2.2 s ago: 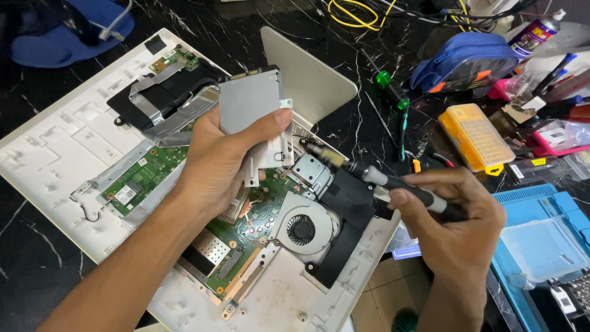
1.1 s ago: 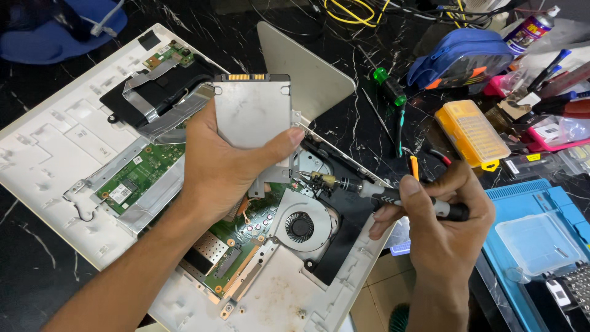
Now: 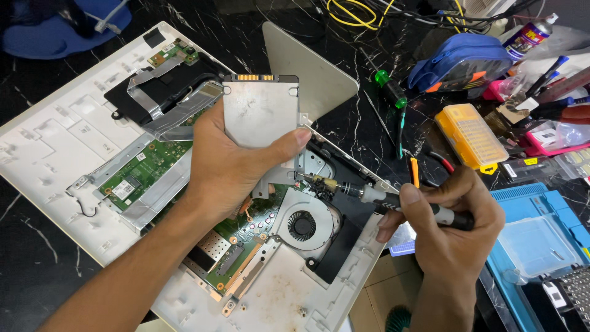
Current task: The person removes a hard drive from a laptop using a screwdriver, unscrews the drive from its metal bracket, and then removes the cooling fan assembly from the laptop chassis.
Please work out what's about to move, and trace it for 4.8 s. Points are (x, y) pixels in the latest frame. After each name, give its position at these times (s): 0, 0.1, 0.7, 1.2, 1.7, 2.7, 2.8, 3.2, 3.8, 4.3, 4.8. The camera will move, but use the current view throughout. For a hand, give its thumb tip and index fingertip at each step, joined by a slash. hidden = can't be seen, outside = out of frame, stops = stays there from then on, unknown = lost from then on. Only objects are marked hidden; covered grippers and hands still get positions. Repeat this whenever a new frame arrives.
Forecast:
Samsung SSD in metal bracket: (262, 128) (262, 128) (256, 125) (257, 124) (261, 130) (260, 129) (260, 128) (262, 128) (260, 127) (252, 120) (257, 124)
grey and black precision screwdriver: (385, 198) (386, 202) (381, 177) (373, 168) (374, 169) (374, 167) (372, 168) (377, 169) (376, 166) (369, 161) (372, 159)
left hand: (305, 136)/(282, 106) (305, 136)/(282, 106) (295, 126)/(251, 89) (297, 124)/(251, 90) (300, 132)/(260, 93) (299, 127)/(276, 99) (298, 127)/(276, 97) (301, 130)/(275, 100) (297, 126)/(271, 97) (289, 117)/(260, 95) (295, 120)/(264, 96)
right hand: (406, 186)/(436, 217) (404, 193)/(436, 219) (443, 156)/(413, 173) (417, 156)/(406, 155) (416, 150)/(403, 141) (438, 144)/(401, 154) (417, 153)/(404, 149) (419, 160)/(416, 153) (404, 182)/(404, 148) (402, 174)/(411, 157) (411, 145)/(401, 147)

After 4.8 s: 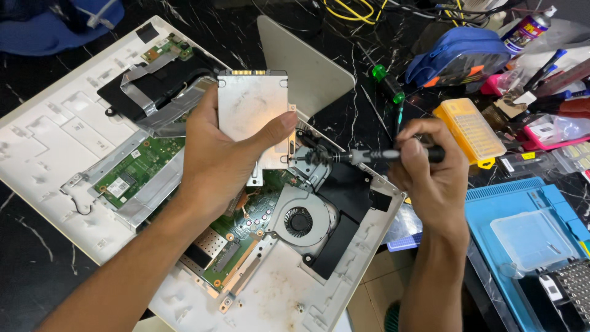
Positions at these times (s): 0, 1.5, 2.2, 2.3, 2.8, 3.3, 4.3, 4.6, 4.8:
Samsung SSD in metal bracket: (254, 121) (257, 125) (272, 136) stops
grey and black precision screwdriver: (369, 156) (368, 157) (380, 170) (380, 171) (394, 172) (382, 174) (396, 177) (383, 180) (384, 178)
left hand: (291, 117)/(260, 92) (272, 106)/(279, 93) (293, 123)/(296, 109) stops
right hand: (408, 142)/(398, 143) (403, 149)/(407, 147) (416, 165)/(425, 166) (414, 166)/(425, 167) (433, 168)/(442, 170) (419, 171)/(429, 172) (435, 177)/(448, 178) (421, 178)/(434, 181) (423, 178)/(434, 180)

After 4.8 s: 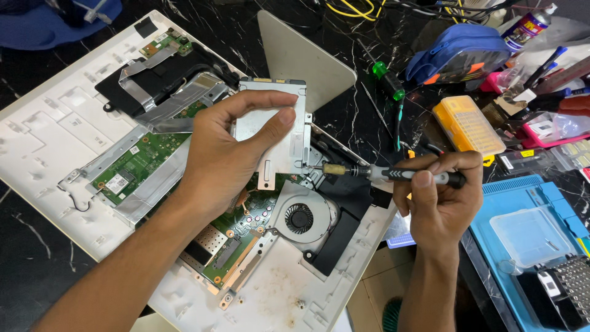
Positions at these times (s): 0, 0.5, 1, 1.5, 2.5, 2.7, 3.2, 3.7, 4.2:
Samsung SSD in metal bracket: (271, 127) (271, 127) (271, 126) (270, 126) (273, 139) stops
grey and black precision screwdriver: (385, 173) (393, 174) (386, 173) (384, 178) (432, 278) (420, 268) (412, 262) (412, 260) (418, 249)
left hand: (293, 113)/(294, 102) (293, 112)/(292, 101) (293, 112)/(293, 101) (291, 111)/(291, 99) (313, 153)/(289, 119) (312, 154)/(289, 120) stops
right hand: (425, 173)/(437, 175) (434, 171)/(444, 175) (427, 171)/(438, 175) (425, 178)/(437, 182) (499, 289)/(458, 292) (435, 298)/(419, 287) (472, 270)/(429, 288) (471, 267)/(427, 271) (487, 258)/(471, 277)

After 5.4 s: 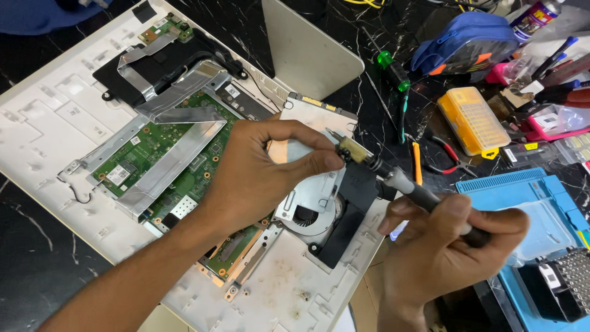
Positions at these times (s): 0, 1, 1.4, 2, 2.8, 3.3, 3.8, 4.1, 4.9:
Samsung SSD in metal bracket: (309, 155) (272, 119) (262, 137) (302, 153) (291, 134) (293, 149) (297, 154) (298, 156) (290, 148)
grey and black precision screwdriver: (407, 186) (410, 136) (364, 148) (396, 144) (362, 169) (432, 172) (425, 173) (425, 172) (413, 148)
left hand: (342, 159)/(336, 151) (293, 116)/(282, 86) (271, 115)/(260, 95) (307, 122)/(311, 84) (294, 114)/(297, 105) (320, 123)/(318, 115) (324, 129)/(318, 123) (326, 132)/(322, 125) (320, 133)/(312, 122)
right hand: (462, 193)/(467, 218) (434, 173)/(434, 181) (398, 157)/(403, 160) (431, 164)/(426, 167) (396, 182)/(386, 179) (482, 188)/(499, 200) (471, 187)/(489, 199) (474, 183)/(486, 197) (465, 149)/(459, 142)

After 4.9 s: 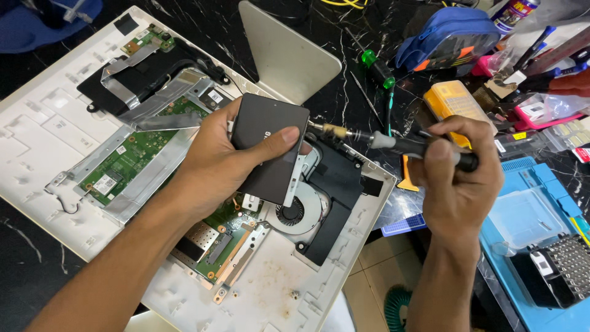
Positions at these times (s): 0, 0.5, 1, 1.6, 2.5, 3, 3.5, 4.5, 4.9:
Samsung SSD in metal bracket: (267, 149) (270, 147) (269, 148) (272, 150) (263, 149) (262, 146) (248, 133) (273, 152) (238, 122)
grey and black precision screwdriver: (392, 143) (394, 143) (391, 137) (388, 135) (380, 134) (379, 133) (374, 147) (366, 150) (388, 156)
left hand: (295, 132)/(289, 123) (295, 132)/(293, 116) (291, 131)/(295, 119) (291, 140)/(267, 122) (299, 149)/(304, 132) (301, 152)/(298, 137) (292, 133)/(290, 108) (298, 143)/(293, 115) (281, 119)/(273, 88)
right hand: (440, 140)/(436, 134) (460, 156)/(435, 130) (442, 153)/(440, 133) (444, 121)/(422, 131) (407, 161)/(423, 132) (415, 128)/(417, 128) (412, 151)/(419, 152) (391, 157)/(401, 162) (430, 163)/(438, 168)

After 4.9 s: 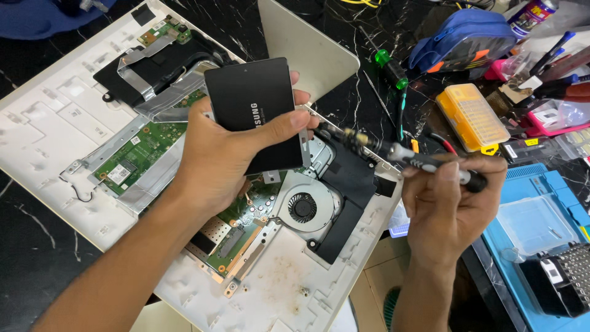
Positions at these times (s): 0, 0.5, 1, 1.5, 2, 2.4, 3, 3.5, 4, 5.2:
Samsung SSD in metal bracket: (258, 116) (271, 137) (268, 140) (267, 143) (269, 142) (269, 131) (256, 115) (264, 121) (255, 115) (256, 113)
grey and black precision screwdriver: (406, 156) (401, 202) (403, 224) (409, 227) (401, 226) (406, 222) (394, 179) (391, 164) (384, 162) (386, 156)
left hand: (304, 115)/(294, 83) (302, 147)/(303, 91) (301, 152)/(302, 91) (300, 158)/(304, 90) (302, 157)/(304, 91) (311, 144)/(301, 111) (300, 117)/(290, 102) (309, 125)/(293, 102) (301, 114)/(290, 97) (300, 114)/(291, 95)
right hand: (450, 165)/(457, 171) (456, 198)/(473, 205) (461, 223)/(483, 225) (472, 228)/(495, 230) (459, 231)/(484, 231) (454, 233)/(495, 240) (486, 197)/(423, 169) (433, 134)/(419, 138) (422, 170)/(428, 152) (415, 170)/(428, 147)

